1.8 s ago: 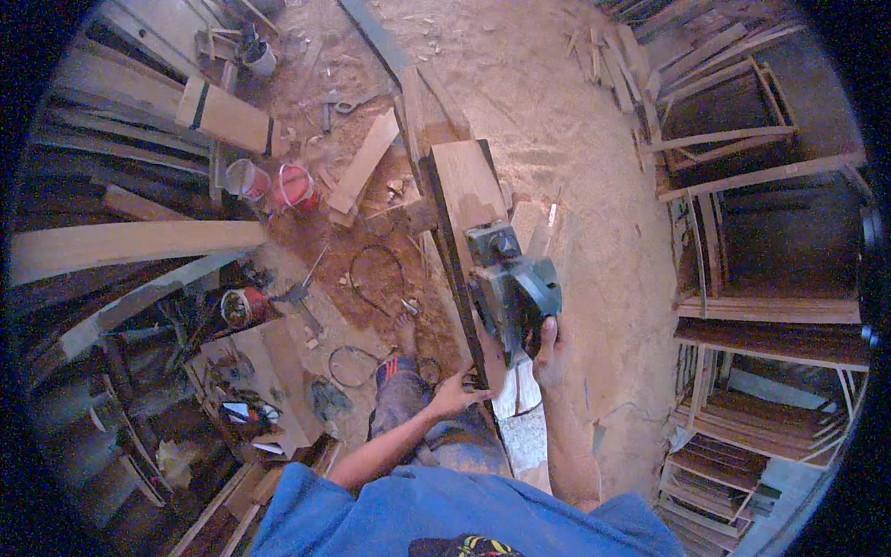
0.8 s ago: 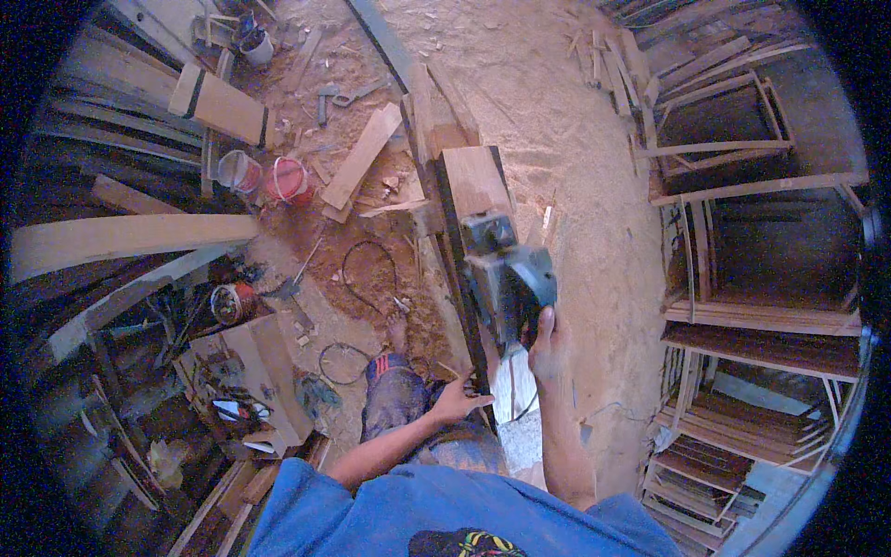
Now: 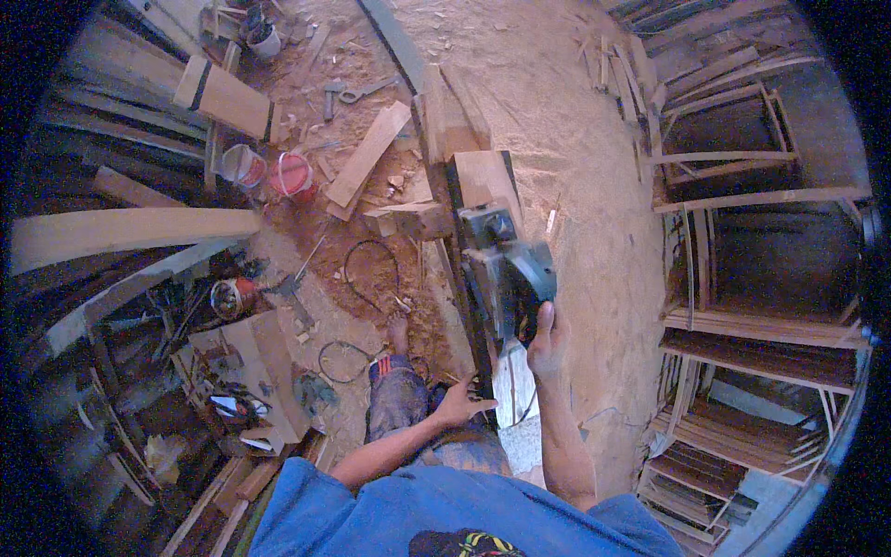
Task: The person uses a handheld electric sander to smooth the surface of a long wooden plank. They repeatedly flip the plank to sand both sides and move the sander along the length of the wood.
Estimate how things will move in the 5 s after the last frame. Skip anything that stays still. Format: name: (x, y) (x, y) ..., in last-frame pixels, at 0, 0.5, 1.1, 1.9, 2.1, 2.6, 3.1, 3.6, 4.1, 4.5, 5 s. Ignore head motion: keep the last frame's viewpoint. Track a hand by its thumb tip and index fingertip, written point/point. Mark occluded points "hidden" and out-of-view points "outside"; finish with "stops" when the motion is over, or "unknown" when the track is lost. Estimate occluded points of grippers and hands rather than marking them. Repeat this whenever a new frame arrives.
teal and black electric planer: (507, 274) (491, 177) (484, 210) (525, 325) (544, 412) (550, 451) (535, 448) (532, 434) (536, 452) stops
long pale wooden plank: (498, 276) (498, 276) (498, 276) (498, 276) (498, 276) (505, 297) (536, 374) (564, 361) (561, 358) (557, 353) (551, 347)
planer power cord: (523, 415) (528, 388) (517, 397) (525, 432) (532, 488) (526, 514) (519, 511) (514, 499) (521, 511) stops
left hand: (497, 404)/(477, 370) (498, 404)/(477, 370) (497, 403)/(479, 371) (447, 380)/(447, 363) (422, 352)/(424, 342) (497, 376)/(492, 362) (527, 437)/(539, 414) (539, 452)/(565, 414) (555, 451)/(580, 413) (549, 444)/(578, 411) (542, 435)/(570, 401)
right hand: (546, 298)/(527, 305) (527, 183)/(517, 195) (525, 217)/(518, 222) (557, 338)/(542, 345) (569, 424)/(550, 428) (561, 457)/(557, 455) (554, 456)/(547, 451) (544, 445)/(538, 443) (556, 458)/(546, 452) (551, 453)/(543, 445) (554, 460)/(545, 453)

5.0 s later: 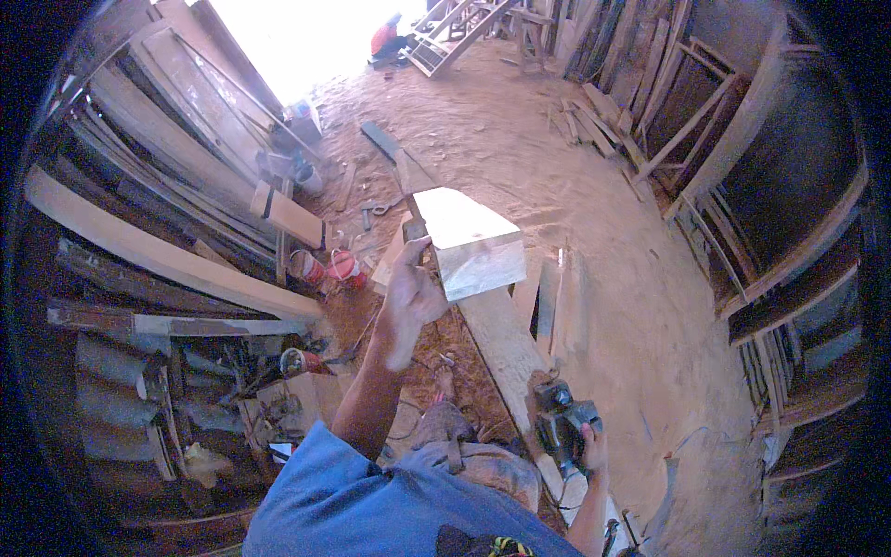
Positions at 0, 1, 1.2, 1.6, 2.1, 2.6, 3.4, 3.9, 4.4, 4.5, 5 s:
teal and black electric planer: (565, 422) (565, 422) (571, 425) (573, 427) (540, 388) (516, 366) (505, 350) (482, 311) (473, 281) (469, 268) (435, 202)
long pale wooden plank: (468, 237) (466, 267) stops
planer power cord: (562, 507) (561, 505) (567, 507) (569, 505) (544, 471) (530, 447) (524, 438) (508, 399) (514, 392) (516, 390) (484, 326)
left hand: (425, 237)/(459, 234) (465, 310)/(474, 306) (487, 327)/(464, 316) (500, 359)/(476, 318) (509, 377)/(515, 349) (498, 352)/(500, 324) (401, 425)/(396, 427) (421, 418)/(416, 417) (520, 421)/(509, 404) (522, 428)/(518, 414) (487, 418)/(487, 407)
right hand: (585, 425)/(578, 426) (580, 435)/(582, 434) (587, 440)/(581, 439) (584, 444)/(587, 447) (531, 416)/(548, 403) (530, 374)/(527, 366) (529, 357)/(524, 351) (506, 299)/(503, 300) (490, 282)/(499, 277) (487, 265)/(497, 262) (451, 190)/(462, 192)

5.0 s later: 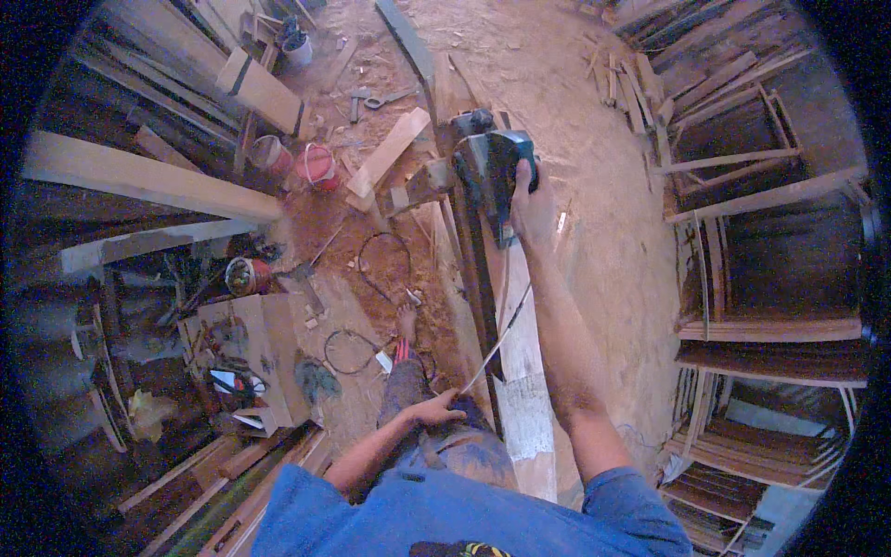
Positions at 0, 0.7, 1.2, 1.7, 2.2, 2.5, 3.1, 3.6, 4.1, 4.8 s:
teal and black electric planer: (491, 164) (480, 150) (524, 374) (519, 355) (536, 390) (537, 393) (542, 384) (548, 392) (550, 372) (532, 319)
planer power cord: (501, 338) (473, 309) (462, 457) (461, 452) (471, 458) (475, 458) (479, 453) (477, 456) (482, 448) (484, 432)
left hand: (468, 416)/(465, 396) (416, 372)/(413, 362) (402, 406)/(407, 397) (402, 409)/(408, 402) (405, 407)/(413, 399) stops
right hand: (526, 163)/(530, 161) (514, 142)/(520, 142) (545, 413)/(547, 393) (539, 382)/(544, 364) (558, 425)/(560, 407) (558, 431)/(565, 412) (564, 420)/(573, 402) (569, 430)/(575, 411) (575, 401)/(582, 382) (568, 345)/(565, 333)

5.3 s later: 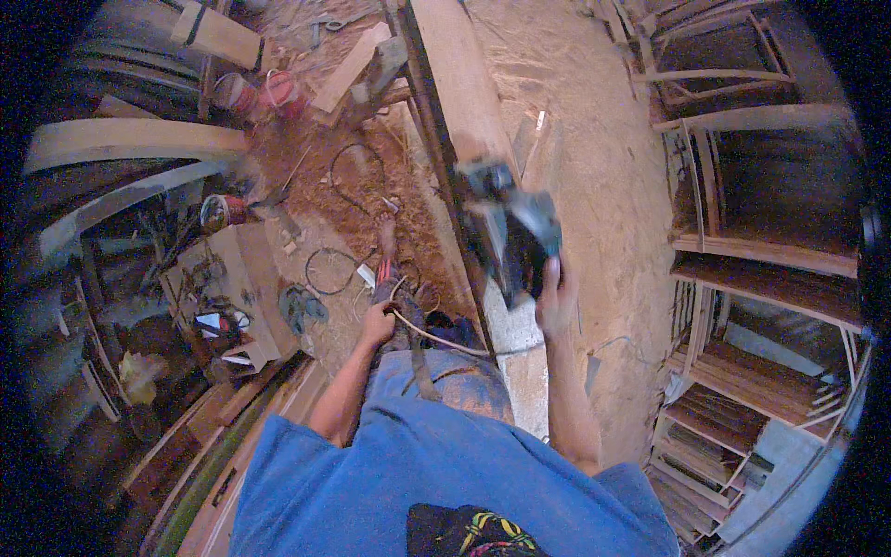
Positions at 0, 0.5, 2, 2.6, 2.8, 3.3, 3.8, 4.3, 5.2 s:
teal and black electric planer: (508, 227) (507, 226) (440, 21) (443, 29) (479, 131) (442, 10) (474, 29) (525, 244) outside
planer power cord: (462, 348) (464, 349) (450, 187) (425, 199) (419, 251) (437, 174) (449, 182) (460, 300) (456, 143)
left hand: (391, 314)/(395, 305) (389, 312)/(394, 304) (381, 259)/(382, 247) (364, 238)/(369, 230) (364, 236)/(368, 230) (368, 219)/(372, 213) (367, 219)/(373, 211) (394, 255)/(404, 252) (380, 220)/(387, 212)
right hand: (549, 259)/(548, 242) (552, 250)/(533, 254) (471, 4)/(472, 22) (474, 31)/(481, 37) (513, 155)/(516, 155) (471, 7)/(480, 20) (505, 35)/(507, 45) (569, 291)/(561, 281) outside

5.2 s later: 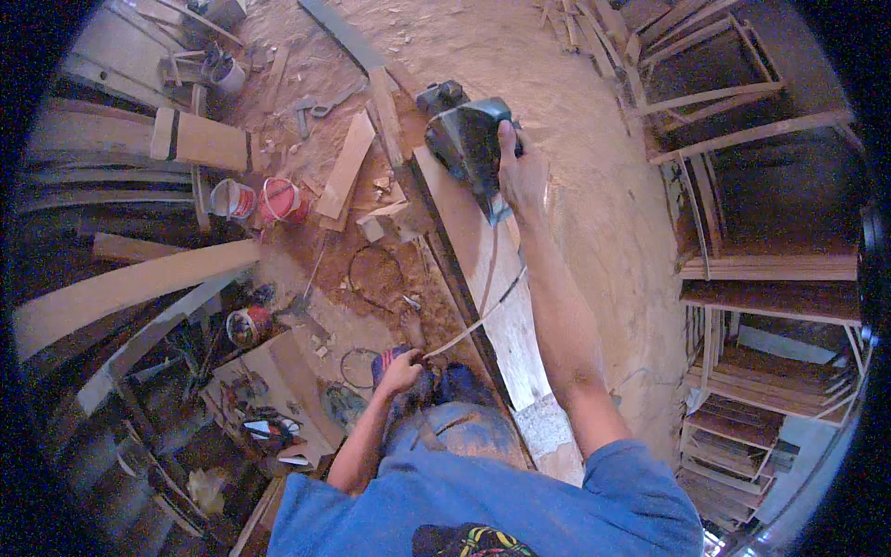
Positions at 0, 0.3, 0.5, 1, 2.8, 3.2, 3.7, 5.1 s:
teal and black electric planer: (471, 139) (495, 229) (516, 292) (452, 145) (560, 427) (564, 437) (561, 432) (561, 430)
long pale wooden plank: (483, 265) (483, 265) (483, 265) (483, 265) (514, 352) (555, 389) (566, 390) (567, 410)
planer power cord: (484, 317) (479, 376) (480, 403) (474, 316) (550, 488) (554, 496) (550, 492) (551, 489)
left hand: (418, 366)/(421, 353) (410, 367)/(414, 355) (411, 370)/(417, 360) (412, 363)/(417, 353) (507, 401)/(511, 394) (527, 435)/(547, 405) (525, 452)/(564, 408) (529, 471)/(560, 412)
right hand: (506, 129)/(506, 139) (537, 240)/(532, 234) (554, 318)/(546, 312) (484, 135)/(488, 144) (574, 434)/(570, 430) (576, 440)/(570, 428) (579, 427)/(574, 415) (575, 426)/(570, 416)

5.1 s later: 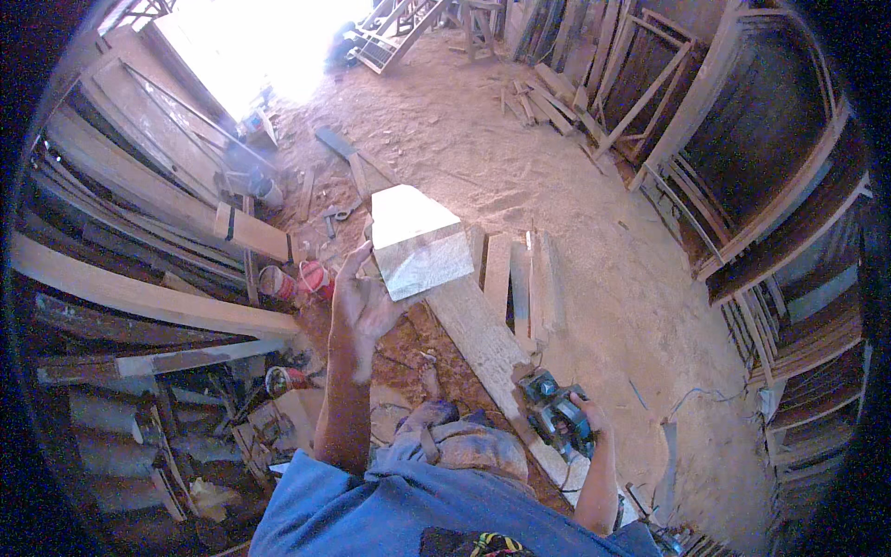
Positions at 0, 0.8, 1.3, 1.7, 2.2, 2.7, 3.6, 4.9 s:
teal and black electric planer: (557, 411) (561, 412) (513, 358) (507, 346) (493, 327) (473, 291) (456, 290) (475, 352)
long pale wooden plank: (418, 240) (433, 262) (424, 258) stops
planer power cord: (564, 487) (569, 489) (533, 449) (521, 432) (516, 413) (498, 404) (476, 392) (466, 403)
left hand: (364, 244)/(402, 230) (459, 334)/(452, 330) (449, 341)/(453, 341) (453, 342)/(458, 343) (452, 341)/(452, 339) (458, 338)/(460, 339) (444, 341)/(462, 345) (405, 446)/(404, 446)
right hand: (567, 399)/(567, 397) (582, 423)/(579, 421) (535, 372)/(528, 380) (530, 353)/(527, 357) (519, 323)/(511, 338) (497, 275)/(494, 298) (488, 286)/(481, 310) (501, 359)/(498, 373)

